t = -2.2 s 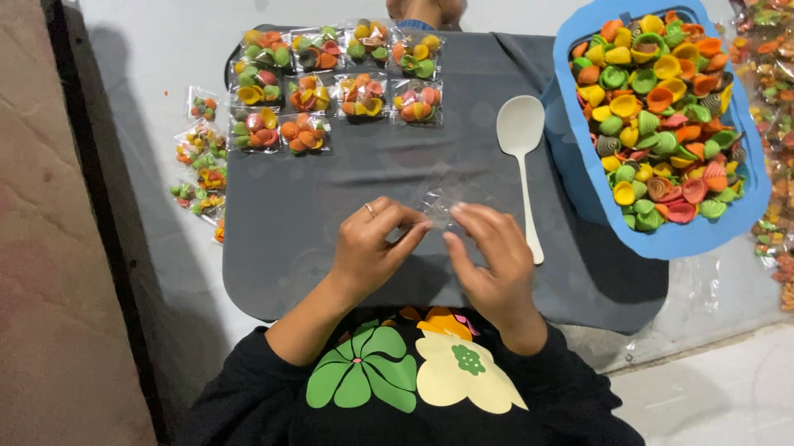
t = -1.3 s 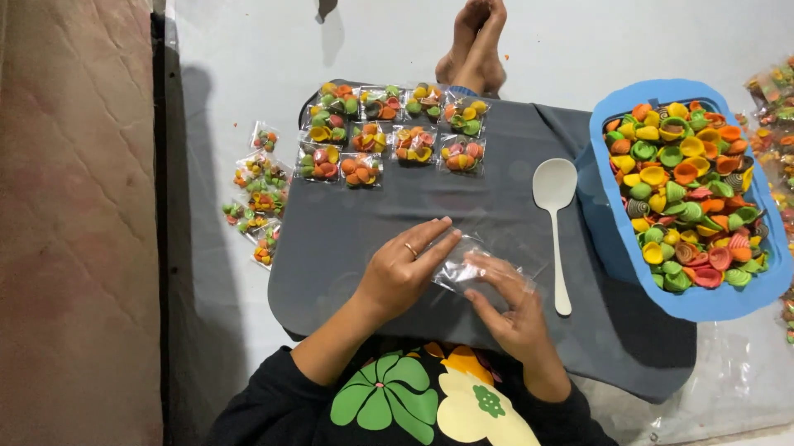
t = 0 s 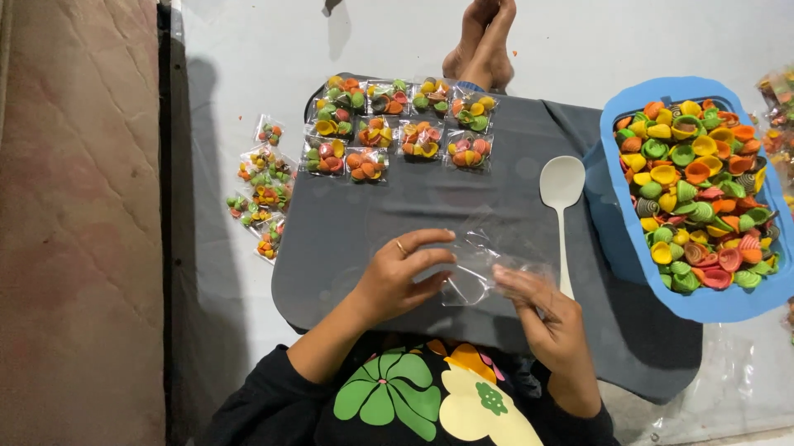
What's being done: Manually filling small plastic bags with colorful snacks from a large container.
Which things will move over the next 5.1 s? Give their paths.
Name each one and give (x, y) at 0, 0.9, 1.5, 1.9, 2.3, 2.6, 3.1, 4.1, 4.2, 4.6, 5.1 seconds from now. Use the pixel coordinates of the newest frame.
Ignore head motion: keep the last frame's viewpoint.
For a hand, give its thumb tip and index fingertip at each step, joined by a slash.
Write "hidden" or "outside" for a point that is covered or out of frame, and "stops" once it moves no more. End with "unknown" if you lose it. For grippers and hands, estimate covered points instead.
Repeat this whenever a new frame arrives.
white plastic spoon: (562, 229) (562, 229) (562, 229) (561, 224) (563, 222) (562, 223) (567, 230) (594, 247) (621, 264) outside outside
small clear plastic bag: (469, 275) (479, 263) (451, 215) (449, 209) (450, 204) (454, 213) (459, 215) (457, 215) (458, 216) (456, 220) (461, 216)
left hand: (447, 275)/(451, 260) (494, 297)/(510, 236) (433, 205)/(480, 202) (416, 181)/(470, 185) (417, 180)/(472, 184) (431, 185)/(477, 191) (446, 191)/(483, 201) (446, 198)/(483, 206) stops
right hand: (513, 302)/(497, 279) (496, 285)/(482, 268) (558, 262)/(561, 244) (563, 264)/(566, 245) (571, 260)/(581, 243) (564, 269)/(576, 257) (576, 276)/(587, 253) (606, 370)/(617, 291) (638, 351)/(649, 312) outside outside

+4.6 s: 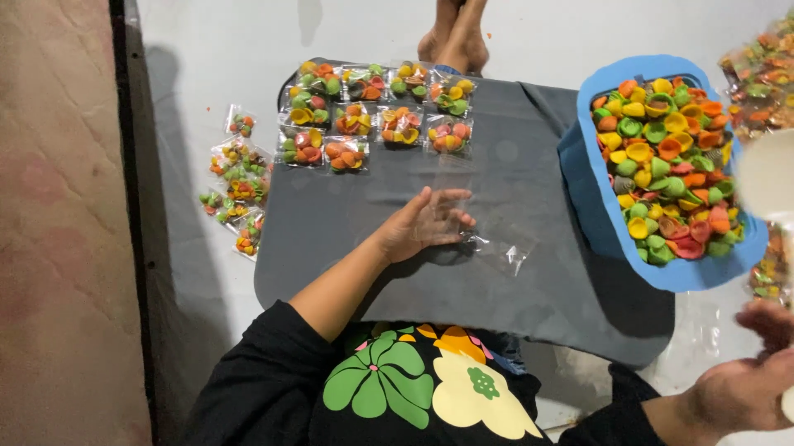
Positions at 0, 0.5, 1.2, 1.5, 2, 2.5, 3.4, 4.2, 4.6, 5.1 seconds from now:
white plastic spoon: (784, 223) outside (763, 260) (793, 290) (744, 292) (740, 285) (733, 278) (755, 274) (747, 270) (614, 242)
small clear plastic bag: (440, 208) (446, 204) (443, 207) (438, 205) (439, 212) (442, 212) (443, 212) (445, 210) (452, 208) (454, 220)
spoonful of colorful shell snacks: hidden hidden hidden hidden hidden hidden (688, 216) (713, 205) (687, 188) (533, 183)
left hand: (426, 189)/(468, 195) (426, 186)/(465, 191) (426, 189)/(467, 195) (422, 188)/(462, 193) (424, 194)/(465, 198) (425, 192)/(465, 198) (426, 191)/(467, 197) (425, 191)/(466, 197) (431, 188)/(474, 196) (438, 192)/(483, 205)
right hand: outside/(769, 317) outside (766, 319)/(748, 294) outside/(765, 323) (765, 323)/(729, 318) outside/(759, 317) outside/(777, 316) outside outside (734, 295)/(669, 279)

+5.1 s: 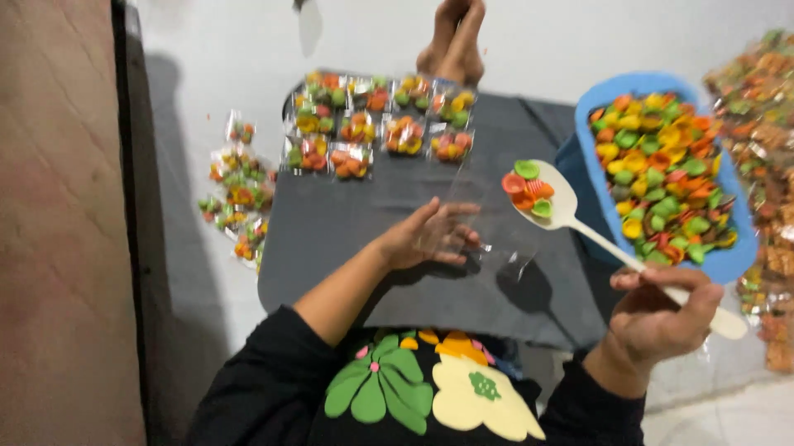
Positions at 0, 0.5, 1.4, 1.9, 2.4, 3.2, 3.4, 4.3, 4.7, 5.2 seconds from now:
white plastic spoon: (608, 245) (588, 233) (593, 211) (604, 198) (589, 231) (485, 170) (478, 178) (629, 202) (777, 245) (564, 221)
small clear plastic bag: (452, 225) (454, 237) (447, 251) (443, 233) (440, 234) (444, 246) (442, 253) (434, 179) (436, 183) (426, 182)
spoonful of colorful shell snacks: (528, 188) (503, 189) (443, 256) (440, 238) (439, 234) (442, 249) (440, 255) (429, 179) (429, 185) (421, 183)
left hand: (436, 198)/(479, 211) (438, 208)/(481, 230) (444, 217)/(482, 242) (434, 202)/(476, 212) (425, 199)/(466, 208) (434, 221)/(470, 228) (436, 222)/(475, 231) (423, 195)/(426, 177) (421, 194)/(429, 172) (421, 188)/(419, 165)
right hand: (723, 294)/(660, 280) (699, 266)/(639, 263) (691, 186)/(634, 218) (599, 321)/(631, 286) (600, 421)/(609, 363) (457, 242)/(483, 231) (470, 237)/(481, 233) (597, 285)/(617, 268) (784, 324)/(780, 289) (555, 260)/(562, 245)

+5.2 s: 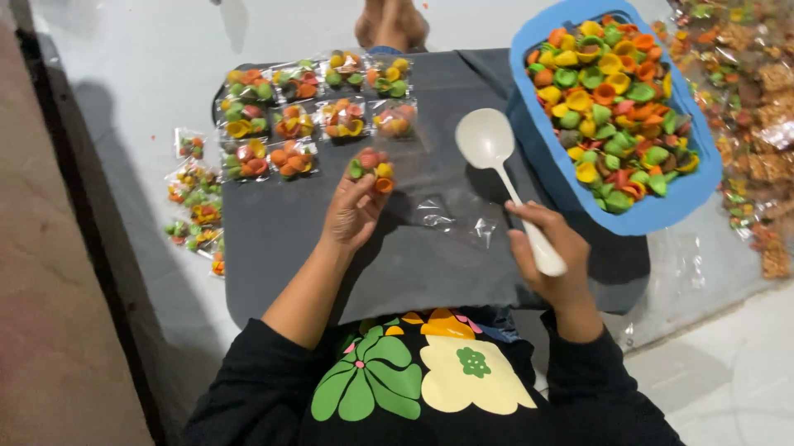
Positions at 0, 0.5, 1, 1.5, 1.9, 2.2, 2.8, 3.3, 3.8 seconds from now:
white plastic spoon: (510, 187) (479, 175) stops
small clear plastic bag: (376, 167) (377, 177) (411, 168) (411, 188) (413, 189) (409, 191) (412, 187) (406, 176) (408, 142)
spoonful of colorful shell snacks: (371, 170) (373, 179) (409, 173) (408, 192) (411, 193) (408, 192) (411, 190) (406, 175) (408, 142)
left hand: (372, 175)/(366, 151) (375, 179)/(369, 162) (398, 182)/(395, 150) (412, 183)/(409, 179) (410, 177)/(408, 172) (409, 176)/(409, 168) (398, 174)/(405, 156) (406, 184)/(403, 158) (409, 184)/(408, 151)
right hand: (513, 226)/(519, 210) (468, 262)/(463, 209) (428, 167)/(430, 161) (418, 185)/(419, 169) (423, 182)/(418, 174) (421, 175)/(416, 167) (435, 176)/(425, 160) (442, 176)/(419, 168) (401, 187)/(414, 147)

